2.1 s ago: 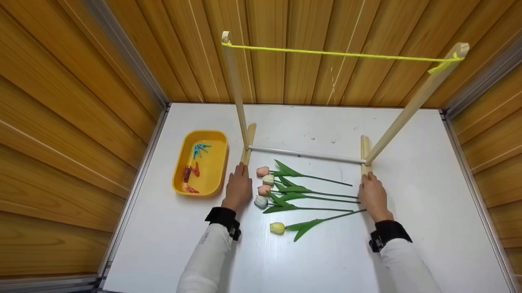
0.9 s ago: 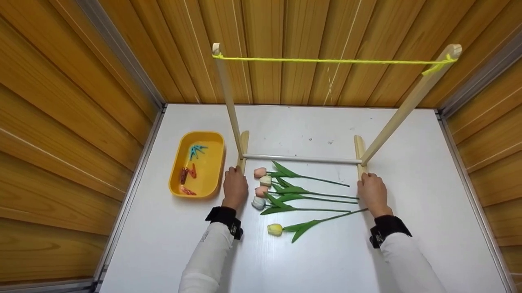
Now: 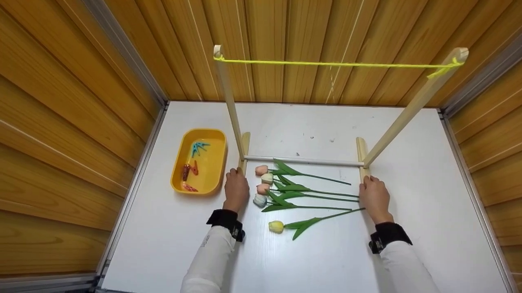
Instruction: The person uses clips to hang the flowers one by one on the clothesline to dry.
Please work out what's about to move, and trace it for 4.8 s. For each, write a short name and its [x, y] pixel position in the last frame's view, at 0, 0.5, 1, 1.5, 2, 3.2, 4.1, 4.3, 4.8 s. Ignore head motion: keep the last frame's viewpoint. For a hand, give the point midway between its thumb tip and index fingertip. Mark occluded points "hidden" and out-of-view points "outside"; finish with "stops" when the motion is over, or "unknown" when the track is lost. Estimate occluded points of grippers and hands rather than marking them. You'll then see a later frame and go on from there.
yellow plastic tray: [199, 161] [199, 161] [199, 161] [199, 161] [200, 162] [206, 168] stops
left hand: [246, 176] [246, 177] [248, 168] [228, 161] [227, 167] [236, 169] [233, 167] [229, 168] [217, 181]
right hand: [368, 185] [369, 186] [368, 181] [350, 176] [345, 173] [346, 177] [341, 178] [340, 179] unknown

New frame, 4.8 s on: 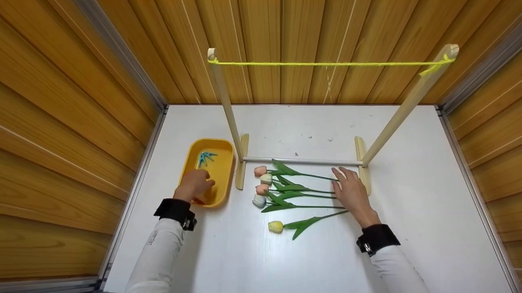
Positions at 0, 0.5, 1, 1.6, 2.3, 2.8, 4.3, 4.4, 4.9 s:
red clothespin: hidden hidden hidden hidden hidden hidden [254, 168] [264, 171] [282, 176]
left hand: [216, 183] [208, 197] [205, 193] [222, 188] [216, 185] [216, 192] [260, 172] [267, 174] [285, 179]

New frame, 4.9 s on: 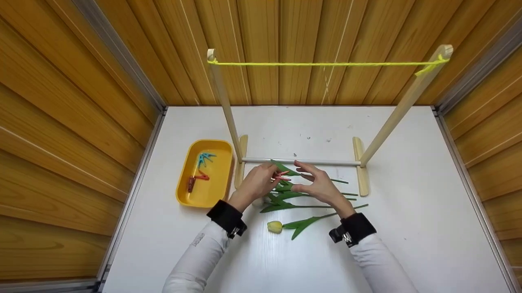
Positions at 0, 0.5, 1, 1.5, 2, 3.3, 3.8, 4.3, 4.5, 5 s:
red clothespin: [281, 176] [287, 177] [288, 177] [293, 175] [302, 170] [315, 161] [316, 162] stops
left hand: [284, 179] [292, 180] [295, 181] [300, 179] [294, 177] [307, 219] [313, 224] [311, 222] stops
right hand: [298, 177] [298, 179] [297, 181] [302, 180] [310, 174] [323, 166] [324, 167] stops

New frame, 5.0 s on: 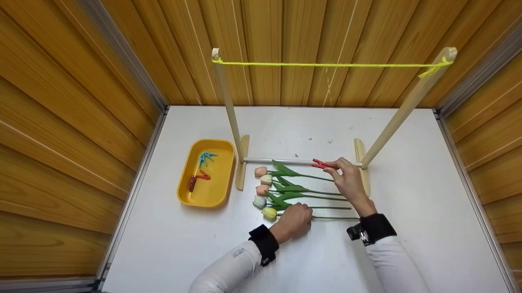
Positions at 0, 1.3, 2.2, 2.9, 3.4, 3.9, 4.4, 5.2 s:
red clothespin: [321, 164] [324, 162] [320, 165] [317, 169] [318, 169] [319, 148] [309, 121] [279, 76]
yellow tulip: [303, 217] [273, 171] [262, 143] [255, 121] [251, 118] stops
left hand: [310, 221] [279, 177] [270, 144] [262, 125] [258, 123] stops
right hand: [329, 170] [333, 167] [328, 171] [326, 174] [327, 173] [328, 153] [320, 125] [292, 77]

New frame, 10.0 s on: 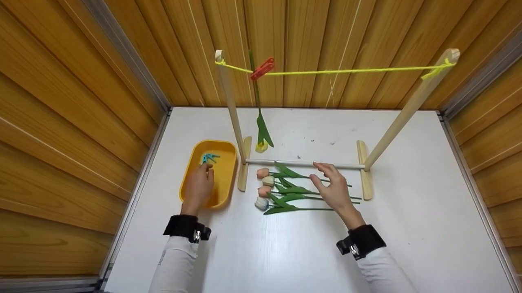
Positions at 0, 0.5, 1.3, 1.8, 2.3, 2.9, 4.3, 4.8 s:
dark brown clothespin: hidden hidden hidden hidden [205, 181] [224, 170] [293, 175] [298, 178]
left hand: [217, 170] [207, 179] [211, 184] [207, 191] [213, 186] [231, 172] [299, 179] [306, 183]
right hand: [316, 172] [322, 177] [325, 182] [324, 183] [322, 183] [323, 181] [314, 177] [311, 176]

